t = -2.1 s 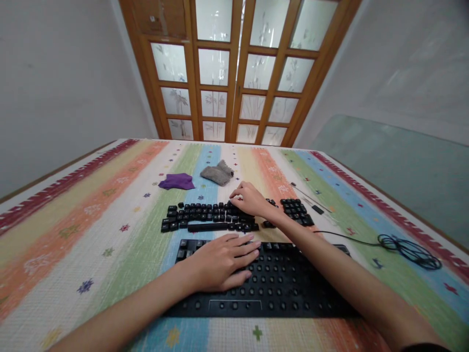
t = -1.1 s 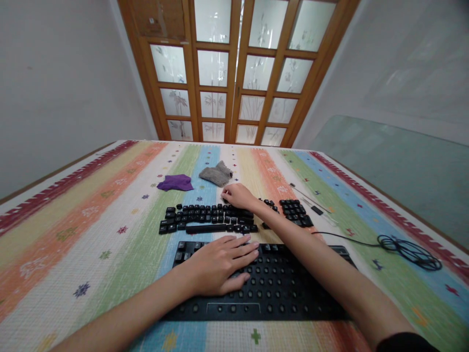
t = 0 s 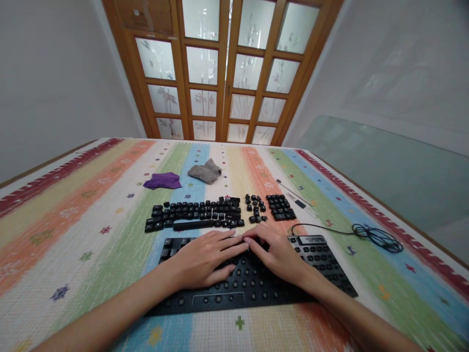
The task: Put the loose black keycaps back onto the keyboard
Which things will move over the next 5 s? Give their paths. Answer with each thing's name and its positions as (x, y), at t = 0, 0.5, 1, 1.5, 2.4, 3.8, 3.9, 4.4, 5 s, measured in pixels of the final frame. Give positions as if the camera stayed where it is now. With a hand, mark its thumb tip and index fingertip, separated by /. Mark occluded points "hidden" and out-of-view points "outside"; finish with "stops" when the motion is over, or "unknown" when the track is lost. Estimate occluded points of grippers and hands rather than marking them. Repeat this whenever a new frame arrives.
small black keycap: (243, 240) (243, 243) (247, 248) (248, 251) (248, 249) (249, 248) (249, 247) hidden hidden
right hand: (248, 239)/(244, 243) (248, 245)/(241, 246) (251, 252)/(249, 253) (252, 253)/(252, 252) (252, 252)/(251, 253) (249, 252)/(253, 263) (250, 250)/(254, 261) (231, 200)/(230, 204) (221, 196)/(219, 199)

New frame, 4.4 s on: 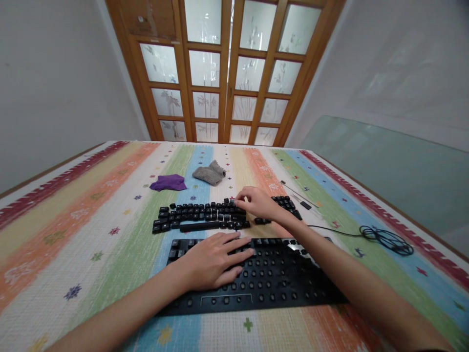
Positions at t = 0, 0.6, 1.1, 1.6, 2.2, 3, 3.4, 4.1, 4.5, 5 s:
small black keycap: hidden (226, 197) (249, 223) (260, 250) (260, 245) (260, 245) (261, 248) stops
left hand: (240, 271)/(254, 255) (241, 272)/(253, 256) (241, 272)/(254, 255) (245, 267)/(258, 255) (253, 260)/(259, 255) (259, 257)/(262, 248) (259, 255)/(264, 251) (261, 262)/(266, 253) (260, 262)/(264, 253) (263, 266)/(263, 254)
right hand: (237, 202)/(235, 206) (226, 197)/(224, 200) (250, 222)/(250, 225) (265, 252)/(261, 256) (265, 248)/(261, 252) (263, 247)/(260, 254) (265, 254)/(263, 261) (266, 267)/(262, 268) stops

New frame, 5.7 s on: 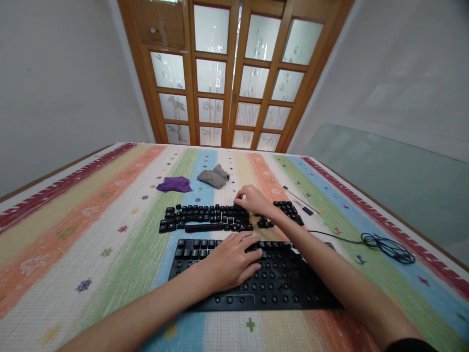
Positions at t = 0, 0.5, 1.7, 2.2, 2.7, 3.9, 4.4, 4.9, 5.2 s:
small black keycap: (236, 201) (234, 199) (269, 246) stops
left hand: (260, 267)/(262, 257) (259, 267)/(263, 258) (263, 274)/(273, 254) (260, 271)/(269, 252) stops
right hand: (237, 201)/(236, 204) (234, 198)/(232, 200) (274, 250)/(271, 254) (272, 250)/(271, 256) (273, 249)/(273, 257) (272, 249)/(268, 255) stops

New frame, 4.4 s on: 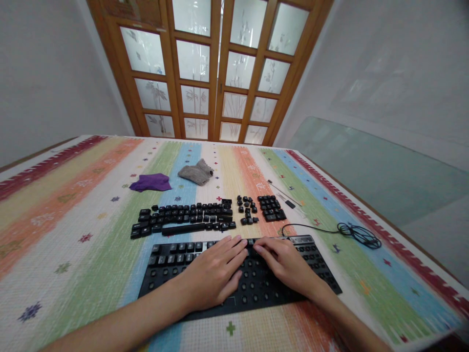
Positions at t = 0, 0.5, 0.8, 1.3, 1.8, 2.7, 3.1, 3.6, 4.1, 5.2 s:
wide black keycap: (226, 201) (226, 201) (226, 201) (226, 201) (226, 201) (226, 201) (226, 198) (246, 202) (267, 248) (264, 249)
right hand: (256, 247)/(253, 253) (255, 248)/(251, 253) (255, 249)/(250, 253) (255, 249)/(249, 254) (251, 245)/(259, 257) (236, 204)/(229, 205) (231, 200)/(227, 201) (246, 205)/(243, 205) (272, 252)/(266, 248) (269, 247)/(266, 253)

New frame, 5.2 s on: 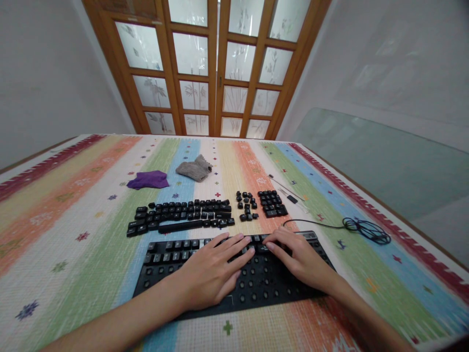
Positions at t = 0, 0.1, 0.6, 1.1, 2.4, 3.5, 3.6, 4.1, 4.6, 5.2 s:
medium-width black keycap: (141, 209) (141, 209) (141, 209) (141, 209) (141, 209) (138, 210) (138, 211) (138, 210) (127, 219) (142, 279)
left hand: (241, 276)/(256, 254) (241, 276)/(256, 255) (254, 283)/(263, 253) (259, 285)/(262, 253) (135, 213)/(139, 209) (133, 212)/(139, 208) (134, 213)/(140, 207) (138, 213)/(140, 208) (119, 229)/(122, 217) (129, 288)/(144, 279)
right hand: (268, 244)/(265, 250) (268, 244)/(266, 250) (266, 244)/(267, 247) (264, 242)/(265, 238) (263, 233)/(258, 233) (263, 233)/(258, 236) (263, 233)/(258, 237) (263, 234)/(258, 239) (261, 234)/(254, 239) (176, 274)/(169, 279)

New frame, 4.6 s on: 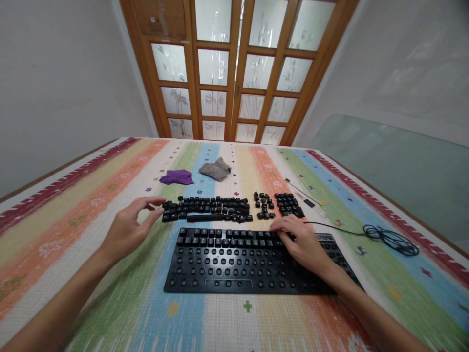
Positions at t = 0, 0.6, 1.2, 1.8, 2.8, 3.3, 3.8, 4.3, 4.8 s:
medium-width black keycap: (167, 204) (178, 253) (175, 252) (177, 251) stops
left hand: (163, 211)/(162, 203) (169, 259)/(179, 254) (168, 257)/(178, 249) (168, 256)/(178, 247) (172, 258)/(182, 253) (172, 260)/(183, 255) (172, 205)/(174, 199) (182, 199)/(181, 200) (179, 210)/(180, 207)
right hand: (279, 229)/(272, 234) (206, 252)/(200, 256) (180, 258)/(184, 252) (181, 256)/(184, 251) (181, 258)/(186, 258) (181, 262)/(185, 258) (193, 246)/(195, 244) (202, 234)/(202, 234) (199, 236)/(198, 232)

